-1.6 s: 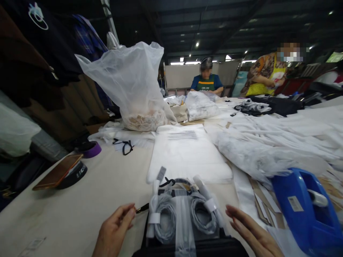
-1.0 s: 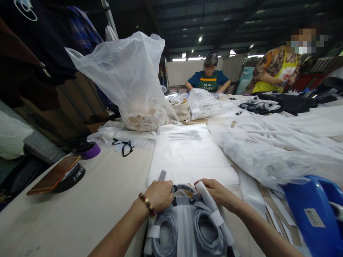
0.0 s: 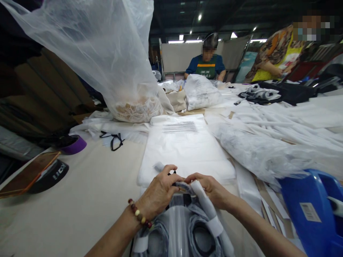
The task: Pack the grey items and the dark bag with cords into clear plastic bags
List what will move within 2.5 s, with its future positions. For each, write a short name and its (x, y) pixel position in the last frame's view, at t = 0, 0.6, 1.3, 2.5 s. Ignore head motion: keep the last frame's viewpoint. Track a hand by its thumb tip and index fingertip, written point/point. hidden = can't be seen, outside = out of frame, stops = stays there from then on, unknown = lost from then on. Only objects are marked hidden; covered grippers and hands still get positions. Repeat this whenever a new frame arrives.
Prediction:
black bag with wrapped handles and coiled straps: (181, 228) (185, 239) (186, 229) (182, 251)
left hand: (176, 187)/(185, 184) (176, 198)/(187, 198) (171, 193)/(176, 189) (153, 233)/(149, 199)
right hand: (191, 194)/(188, 197) (201, 197)/(200, 205) (197, 199)/(198, 199) (213, 226)/(204, 205)

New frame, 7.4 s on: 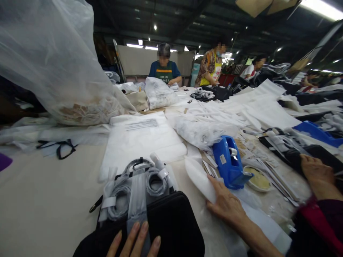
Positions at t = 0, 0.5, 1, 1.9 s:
black bag with wrapped handles and coiled straps: hidden hidden (156, 202) (145, 178)
white foam strip: (203, 181) (241, 182) (226, 182) (206, 187)
right hand: (214, 200)/(209, 176) (245, 201)/(243, 178) (232, 186)/(226, 179) (214, 186)/(206, 189)

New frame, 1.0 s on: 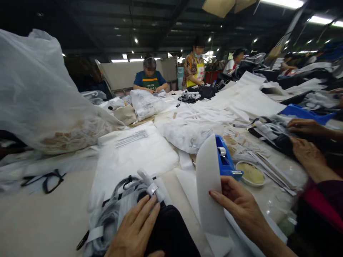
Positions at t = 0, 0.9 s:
black bag with wrapped handles and coiled straps: (142, 225) (134, 197)
white foam strip: (210, 189) (196, 196)
left hand: (158, 240)/(162, 204) (176, 221)/(174, 210)
right hand: (214, 193)/(211, 185) (204, 193)/(197, 198)

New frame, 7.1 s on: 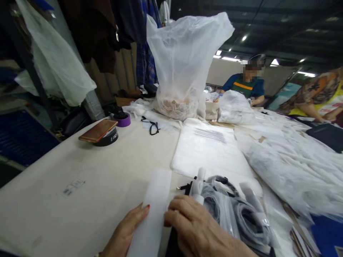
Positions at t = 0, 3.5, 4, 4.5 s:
black bag with wrapped handles and coiled straps: (228, 221) hidden hidden (206, 187)
white foam strip: (152, 213) (186, 192) (191, 190) (193, 183)
left hand: (149, 202)/(157, 204) (180, 197)/(176, 201) (186, 194)/(184, 204) (196, 203)/(198, 202)

